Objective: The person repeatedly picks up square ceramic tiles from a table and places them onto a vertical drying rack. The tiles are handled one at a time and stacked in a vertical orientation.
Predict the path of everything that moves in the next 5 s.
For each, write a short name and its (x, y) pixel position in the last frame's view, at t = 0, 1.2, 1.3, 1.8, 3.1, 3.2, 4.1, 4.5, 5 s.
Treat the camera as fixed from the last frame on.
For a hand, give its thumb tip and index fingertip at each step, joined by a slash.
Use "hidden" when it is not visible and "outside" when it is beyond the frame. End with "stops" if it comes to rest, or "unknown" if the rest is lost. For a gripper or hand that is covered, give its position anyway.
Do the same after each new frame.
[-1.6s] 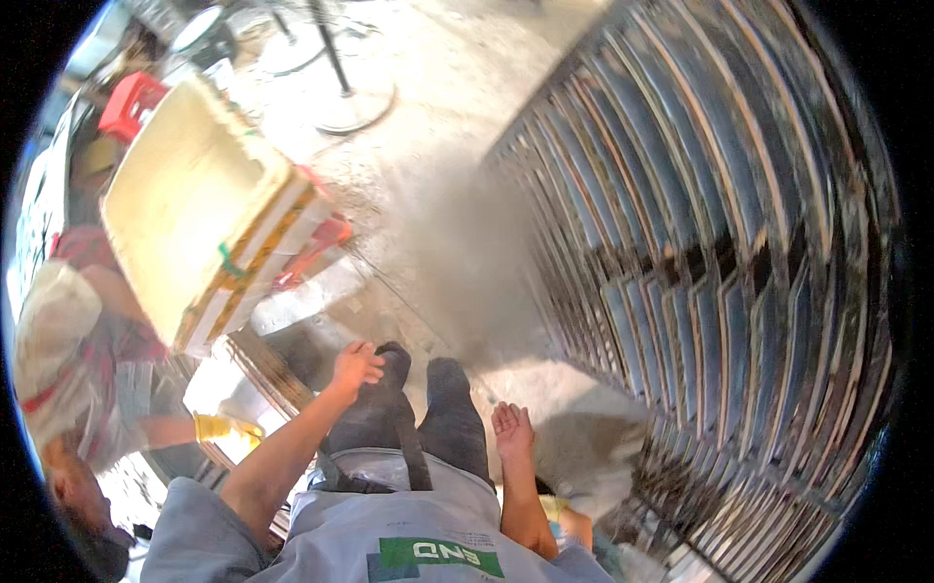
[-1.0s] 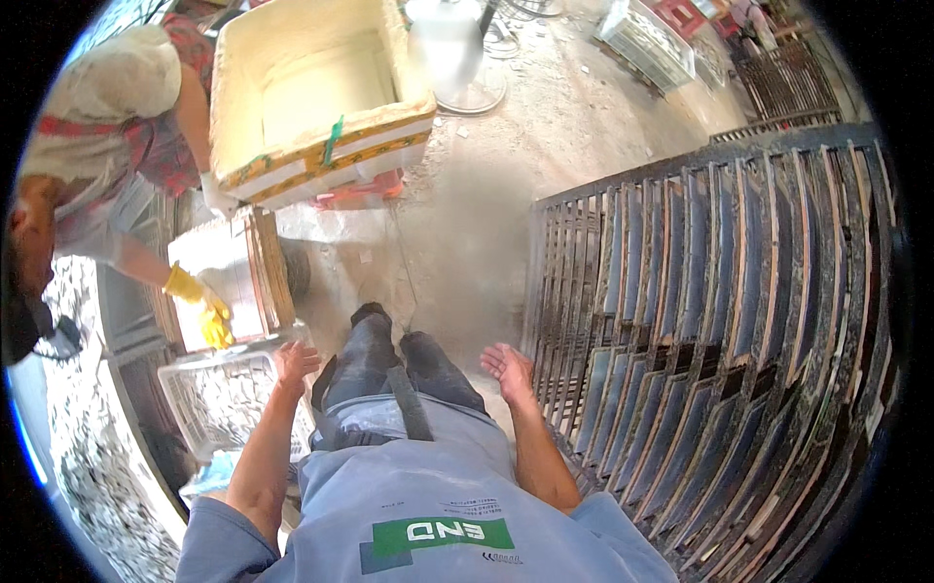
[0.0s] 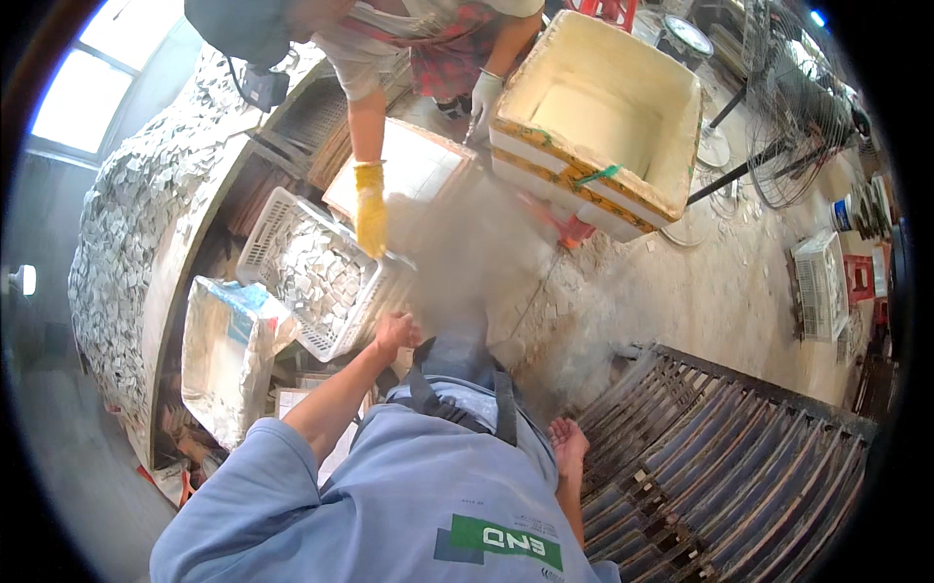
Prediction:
left hand: (410, 317)/(413, 319) (366, 294)/(372, 294) (357, 297)/(363, 297) (351, 292)/(356, 295) (354, 284)/(361, 286) (357, 285)/(365, 287) (415, 250)/(416, 246) (411, 244)/(412, 245) (390, 231)/(402, 237)
right hand: (575, 422)/(565, 419) (550, 307)/(545, 310) (535, 301)/(531, 305) (507, 288)/(507, 294) (482, 265)/(489, 265) (475, 255)/(486, 250) (462, 153)/(474, 144) (460, 137)/(473, 140) (456, 119)/(463, 137)

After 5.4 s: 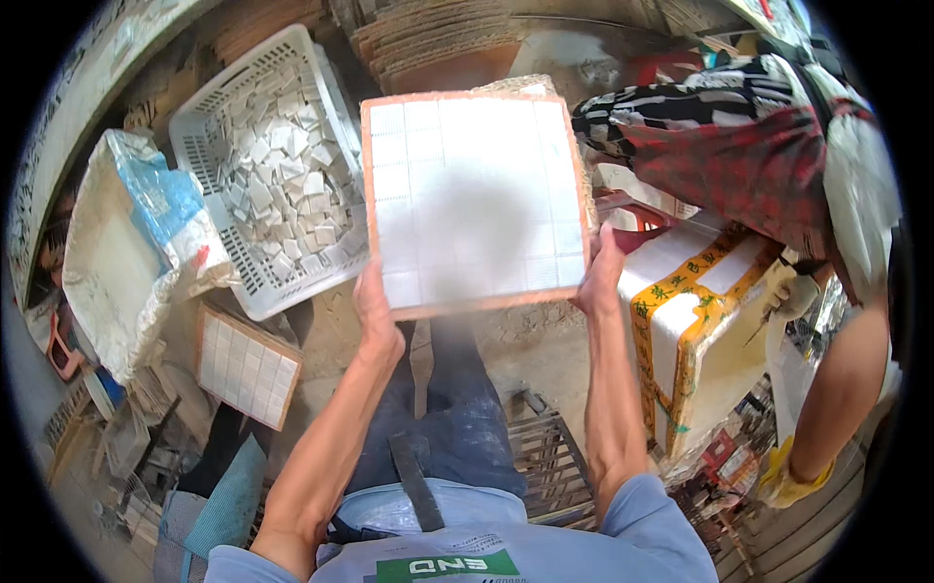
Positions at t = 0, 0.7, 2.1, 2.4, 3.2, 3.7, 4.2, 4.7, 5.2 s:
orange-edged square tray of white tiles: (474, 198) (506, 423) (544, 478) (548, 485) (549, 493) (553, 499) (552, 501) hidden hidden
left hand: (374, 260)/(393, 251) (452, 397)/(445, 399) (602, 460)/(586, 447) (603, 469)/(589, 455) (593, 476)/(585, 473) (586, 487)/(578, 487) (585, 489)/(576, 487) (563, 445)/(549, 442) (532, 422)/(523, 417)
right hand: (606, 225)/(580, 233) (497, 477)/(481, 473) (474, 502)/(477, 482) (483, 507)/(487, 489) (486, 513)/(489, 504) (492, 511)/(492, 504) (488, 510)/(493, 503) (510, 473)/(509, 461) (536, 461)/(530, 452)

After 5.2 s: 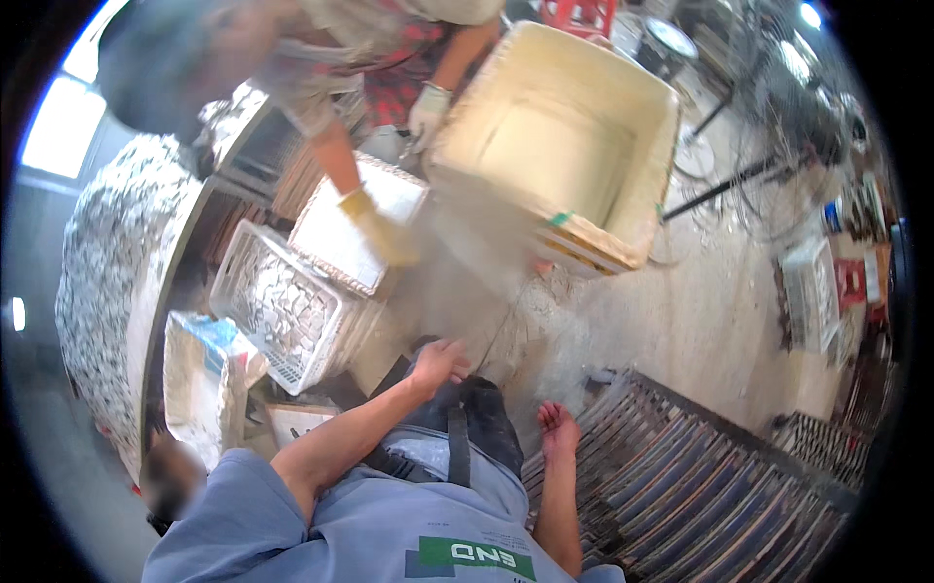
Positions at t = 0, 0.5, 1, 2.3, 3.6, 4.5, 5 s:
left hand: (461, 344)/(466, 351) (370, 330)/(377, 334) (336, 329)/(342, 332) (381, 300)/(382, 302) (337, 329)/(339, 326) (302, 305)/(311, 299) (300, 308)/(308, 305)
right hand: (565, 408)/(555, 403) (480, 341)/(473, 340) (412, 325)/(412, 324) (428, 194)/(435, 175) (505, 336)/(511, 325) (480, 399)/(482, 397) (477, 391)/(479, 391)

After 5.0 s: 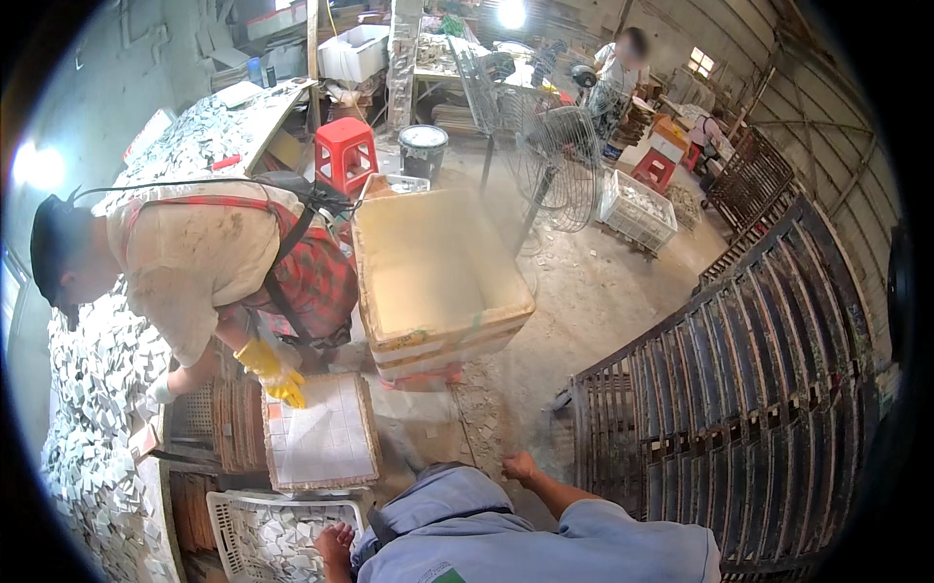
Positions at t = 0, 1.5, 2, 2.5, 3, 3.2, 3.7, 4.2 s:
left hand: (328, 528)/(331, 522) (339, 525)/(339, 523) (342, 527)/(339, 523) (349, 531)/(349, 527) (361, 531)/(357, 528) (363, 530)/(358, 528) (364, 527)/(360, 523) (370, 538)/(371, 533)
right hand: (503, 470)/(504, 470) (505, 471)/(508, 469) (504, 469)/(507, 467) (505, 467)/(507, 466) (513, 451)/(514, 455) (513, 448)/(512, 451) (512, 441)/(513, 445) (500, 440)/(499, 446)

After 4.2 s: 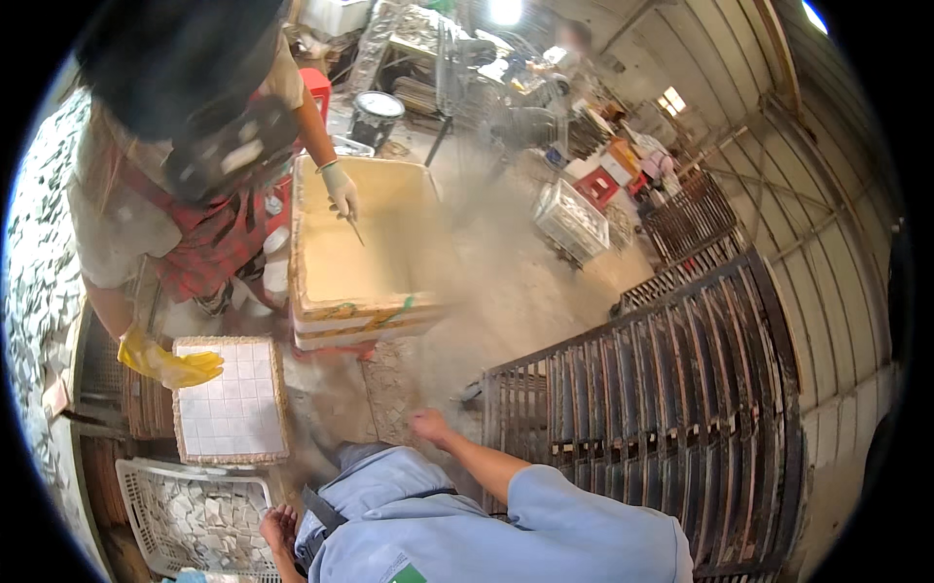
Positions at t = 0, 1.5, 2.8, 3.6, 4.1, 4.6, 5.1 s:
square tray of white tiles with crusty tan edges: (228, 399) (223, 398) (232, 417) (416, 442) (461, 459) (480, 497) (497, 509)
left hand: (274, 508)/(274, 502) (290, 444)/(288, 456) (243, 501)/(244, 490) (335, 454)/(343, 461) (417, 405)/(409, 422) (469, 433)/(454, 439) (489, 450)/(472, 458)
right hand: (413, 421)/(411, 426) (261, 340)/(263, 323) (272, 337)/(282, 351) (496, 475)/(489, 489) (501, 526)/(484, 539) (472, 569)/(455, 562) (475, 571)/(467, 568)

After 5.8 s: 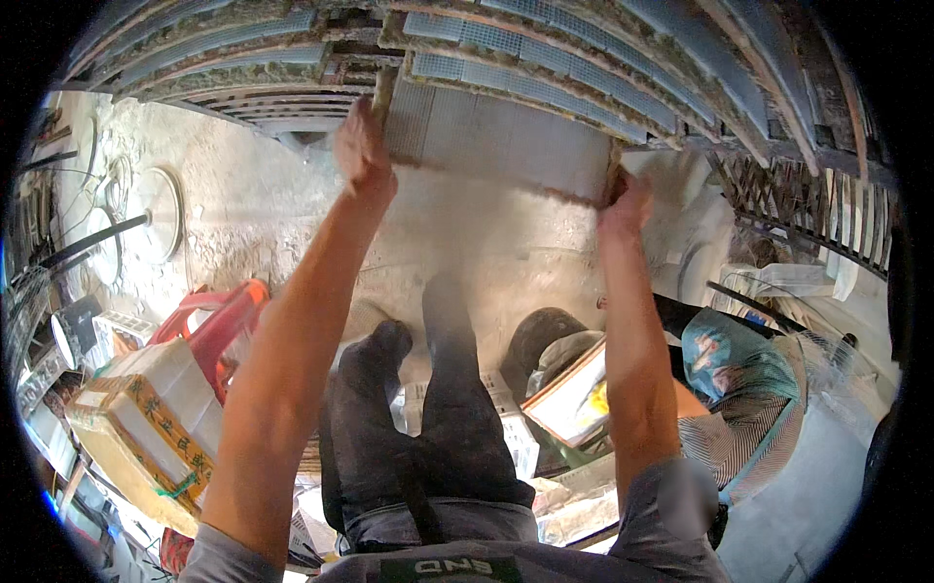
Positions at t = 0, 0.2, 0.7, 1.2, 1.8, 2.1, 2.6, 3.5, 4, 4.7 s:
square tray of white tiles with crusty tan edges: (499, 141) (501, 123) (502, 123) (508, 107) hidden hidden hidden hidden hidden hidden
left hand: (357, 100)/(379, 119) (372, 87)/(383, 92) (383, 101)/(403, 105) (390, 73)/(406, 76) (294, 403)/(311, 391) (279, 453)/(290, 439) (356, 485)/(362, 470) (410, 507)/(410, 495) (415, 504)/(416, 494) (425, 502)/(421, 493)
right hand: (644, 171)/(621, 163) (649, 148)/(636, 143) (621, 174)/(607, 171) (628, 152)/(609, 146) (533, 332)/(525, 329) (446, 314)/(448, 309) (406, 233)/(413, 233) (329, 355)/(335, 343) (357, 369)/(365, 358) (313, 430)/(322, 417)

